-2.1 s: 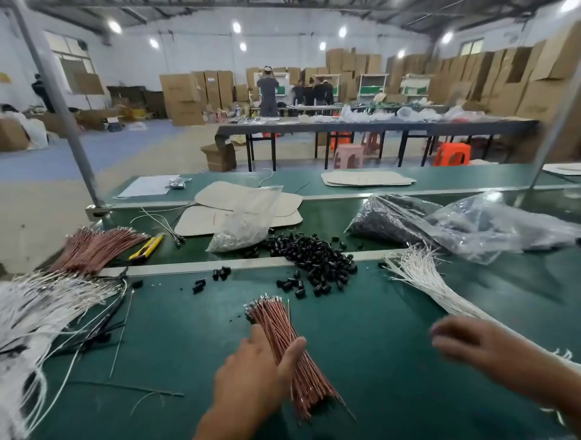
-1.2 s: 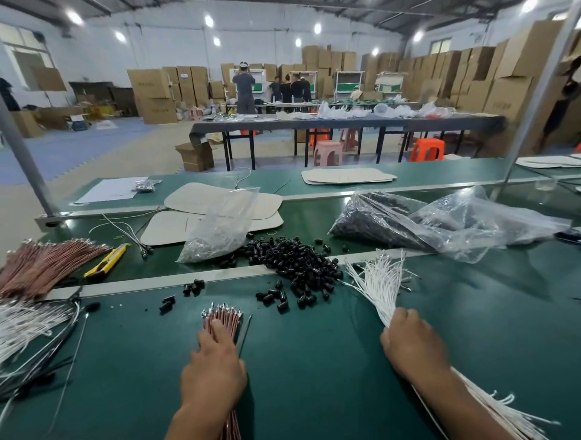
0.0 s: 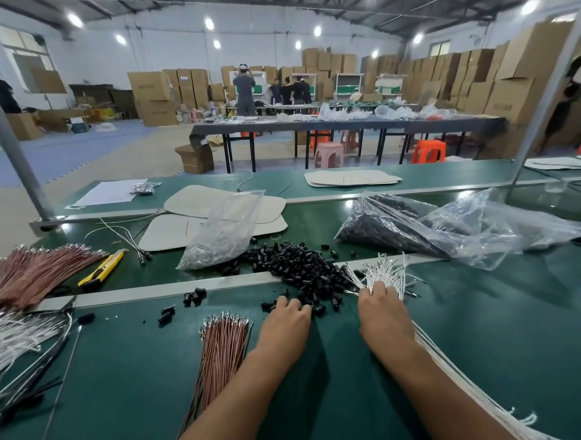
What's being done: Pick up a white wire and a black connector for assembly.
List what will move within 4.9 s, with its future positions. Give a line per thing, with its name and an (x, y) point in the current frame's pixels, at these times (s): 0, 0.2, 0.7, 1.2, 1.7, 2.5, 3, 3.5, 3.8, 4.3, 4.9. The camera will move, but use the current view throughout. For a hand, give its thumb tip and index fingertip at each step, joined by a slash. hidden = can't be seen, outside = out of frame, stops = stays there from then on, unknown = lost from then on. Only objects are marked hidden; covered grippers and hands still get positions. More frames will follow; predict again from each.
bundle of white wires: (436, 354) (449, 356) (451, 325) (483, 330) (461, 322) stops
single white wire: hidden hidden hidden hidden hidden (375, 301) (328, 322) (365, 326) (357, 317) (357, 318) (367, 326)
black connector: hidden hidden hidden hidden (326, 348) (356, 364) (300, 344) (303, 352) (297, 347) (289, 337) (281, 340)
black connector: hidden hidden (266, 332) (257, 332) (248, 331) stops
left hand: (294, 322)/(304, 304) (286, 321)/(300, 312) (298, 337)/(303, 327) (269, 332)/(275, 320) (330, 342)/(333, 339) (365, 340)/(380, 363) (308, 333)/(313, 344) (319, 345)/(324, 351) (286, 324)/(297, 313) (302, 335)/(308, 338) (298, 331)/(295, 347)
right hand: (369, 314)/(362, 298) (387, 313)/(378, 295) (405, 292)/(411, 276) (414, 312)/(422, 306) (390, 279)/(384, 281) (419, 229)/(413, 231) (388, 270)/(414, 248) (314, 346)/(311, 347) (326, 323)/(326, 329) (326, 326)/(326, 333) (329, 335)/(328, 337)

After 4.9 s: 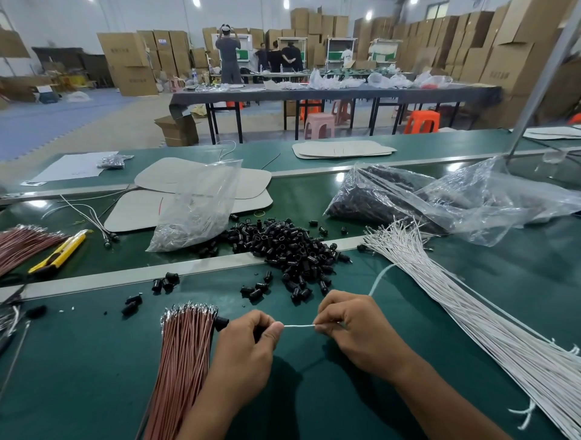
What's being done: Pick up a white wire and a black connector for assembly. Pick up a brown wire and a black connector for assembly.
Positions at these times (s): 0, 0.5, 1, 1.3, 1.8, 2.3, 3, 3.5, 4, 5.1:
single white wire: (359, 313) (400, 326) (400, 330) (400, 330) (402, 329) (407, 330) (409, 329) (409, 331) (413, 330) (203, 355)
black connector: (260, 332) (267, 318) (276, 303) (280, 307) (289, 313) (298, 315) (298, 318) (296, 324) (302, 323) (249, 314)
left hand: (280, 321)/(276, 341) (256, 319)/(263, 297) (276, 315)/(276, 296) (282, 317)/(281, 298) (291, 320)/(290, 307) (299, 324)/(296, 312) (299, 327)/(299, 313) (298, 331)/(298, 321) (296, 326)/(295, 315) (250, 326)/(258, 314)
right hand: (315, 323)/(314, 326) (317, 303)/(314, 300) (310, 304)/(299, 299) (307, 312)/(297, 306) (310, 311)/(299, 305) (309, 308)/(307, 323) (310, 309)/(308, 317) (304, 319)/(302, 326) (299, 324)/(295, 313) (249, 314)/(249, 305)

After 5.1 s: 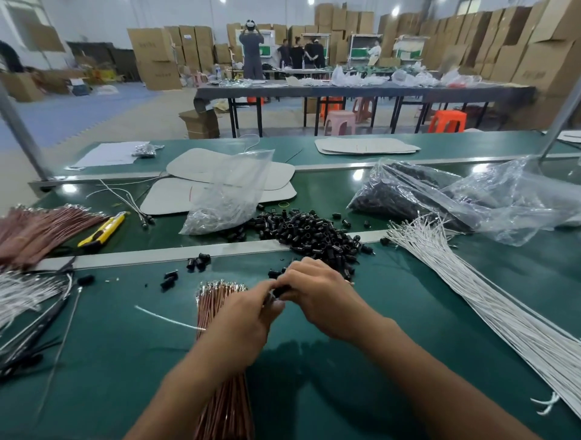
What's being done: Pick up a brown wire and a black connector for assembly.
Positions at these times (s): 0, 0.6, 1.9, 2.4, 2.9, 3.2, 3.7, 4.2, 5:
single white wire: (238, 325) (186, 330) (212, 315) (239, 311) (237, 312) (238, 312) (242, 312) (244, 313) (232, 315)
black connector: (280, 291) (228, 266) (254, 277) (275, 291) (274, 286) (282, 295) (286, 297) (287, 300) (271, 288)
single brown wire: hidden hidden (258, 330) (260, 317) (264, 321) (262, 321) (263, 320) (263, 322) (259, 323)
left hand: (281, 302)/(288, 292) (226, 276)/(234, 272) (259, 285)/(262, 277) (282, 301)/(286, 288) (273, 293)/(282, 298) (281, 303)/(290, 291) (286, 306)/(292, 291) (289, 308)/(294, 293) (268, 288)/(278, 297)
right hand: (279, 291)/(279, 283) (230, 384)/(235, 396) (421, 210)/(415, 199) (312, 283)/(310, 283) (303, 301)/(304, 305) (317, 283)/(315, 284) (308, 295)/(308, 299) (305, 300)/(305, 304) (294, 309)/(288, 306)

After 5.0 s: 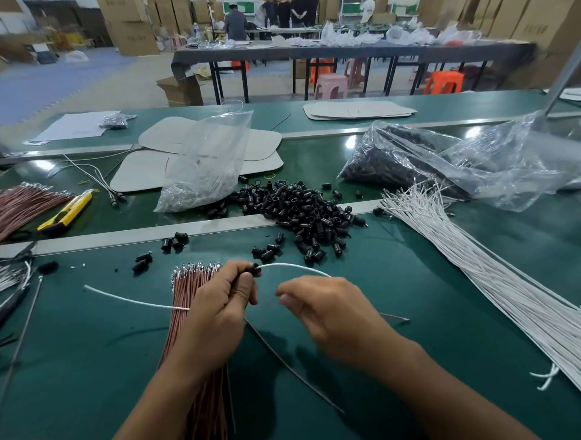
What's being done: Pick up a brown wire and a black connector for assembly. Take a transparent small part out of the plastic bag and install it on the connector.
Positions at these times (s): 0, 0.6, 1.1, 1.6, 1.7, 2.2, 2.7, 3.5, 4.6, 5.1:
single white wire: (209, 303) (222, 303) (216, 297) (224, 302) (224, 302) (222, 303) (224, 308) (200, 323) (159, 326) (160, 326)
black connector: (253, 270) (273, 282) (276, 284) (275, 284) (276, 284) (281, 287) (292, 292) (297, 286) hidden hidden
single brown wire: (240, 310) (248, 311) (247, 312) (245, 313) (245, 313) (241, 311) (249, 315) (261, 333) hidden hidden
left hand: (250, 271)/(262, 280) (273, 287)/(283, 285) (277, 293)/(282, 276) (272, 286)/(280, 275) (273, 285)/(283, 275) (278, 296)/(281, 279) (281, 300)/(278, 262) (305, 299)/(311, 268) (265, 269)/(261, 279) unknown
right hand: (279, 293)/(273, 289) (295, 278)/(290, 277) (300, 272)/(300, 277) (299, 275)/(300, 280) (298, 277)/(299, 282) (291, 289)/(291, 273) (286, 293)/(286, 288) (301, 291)/(292, 288) (223, 157)/(213, 165) unknown

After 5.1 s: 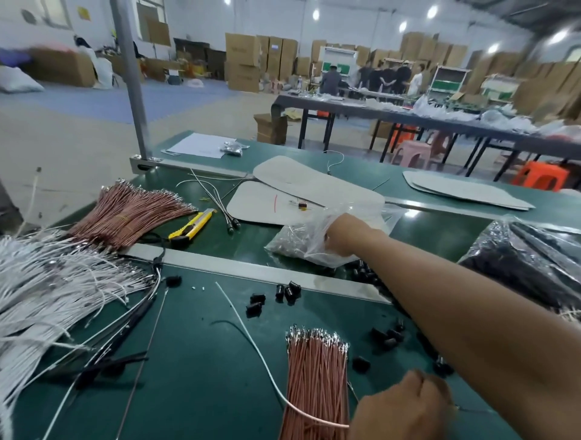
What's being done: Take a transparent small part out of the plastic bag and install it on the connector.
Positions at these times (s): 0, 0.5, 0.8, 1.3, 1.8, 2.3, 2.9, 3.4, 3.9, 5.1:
single white wire: (289, 404) (287, 402) (318, 416) (345, 433) (330, 428) (327, 425) (337, 423) (334, 423) (330, 411) (335, 431)
black connector: hidden (408, 380) (409, 385) (409, 394) (409, 404) (406, 404) (418, 409) hidden hidden hidden
small transparent part: hidden hidden (436, 382) (449, 386) (449, 395) (446, 393) (451, 398) (461, 387) (450, 375) (482, 401)

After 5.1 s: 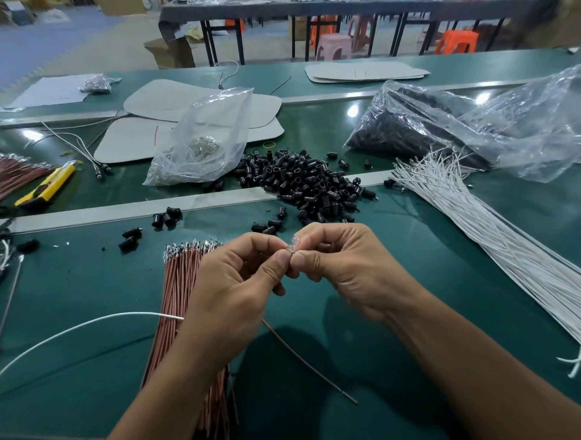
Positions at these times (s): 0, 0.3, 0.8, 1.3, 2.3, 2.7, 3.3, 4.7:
single white wire: (136, 313) (138, 313) (137, 313) (132, 314) (167, 292) (167, 294) (165, 295) (171, 275)
black connector: hidden hidden hidden hidden (273, 262) (285, 258) (292, 261) (294, 246)
single brown wire: (263, 320) (261, 317) (262, 317) (259, 316) (255, 313) (258, 317) (260, 318) (277, 330)
small transparent part: (294, 244) (295, 249) (300, 259) (298, 271) (321, 232) (318, 237) (314, 246) (300, 241)
left hand: (290, 255)/(297, 257) (292, 263)/(298, 265) (298, 272)/(304, 274) (291, 279)/(300, 278) (269, 267)/(272, 291) (289, 265)/(294, 272) (287, 272)/(303, 279) (290, 258)/(299, 259)
right hand: (285, 263)/(293, 258) (286, 267)/(294, 264) (294, 279)/(302, 267) (294, 267)/(292, 267) (310, 242)/(307, 233) (304, 245)/(303, 237) (299, 254)/(297, 247) (287, 250)/(277, 220)

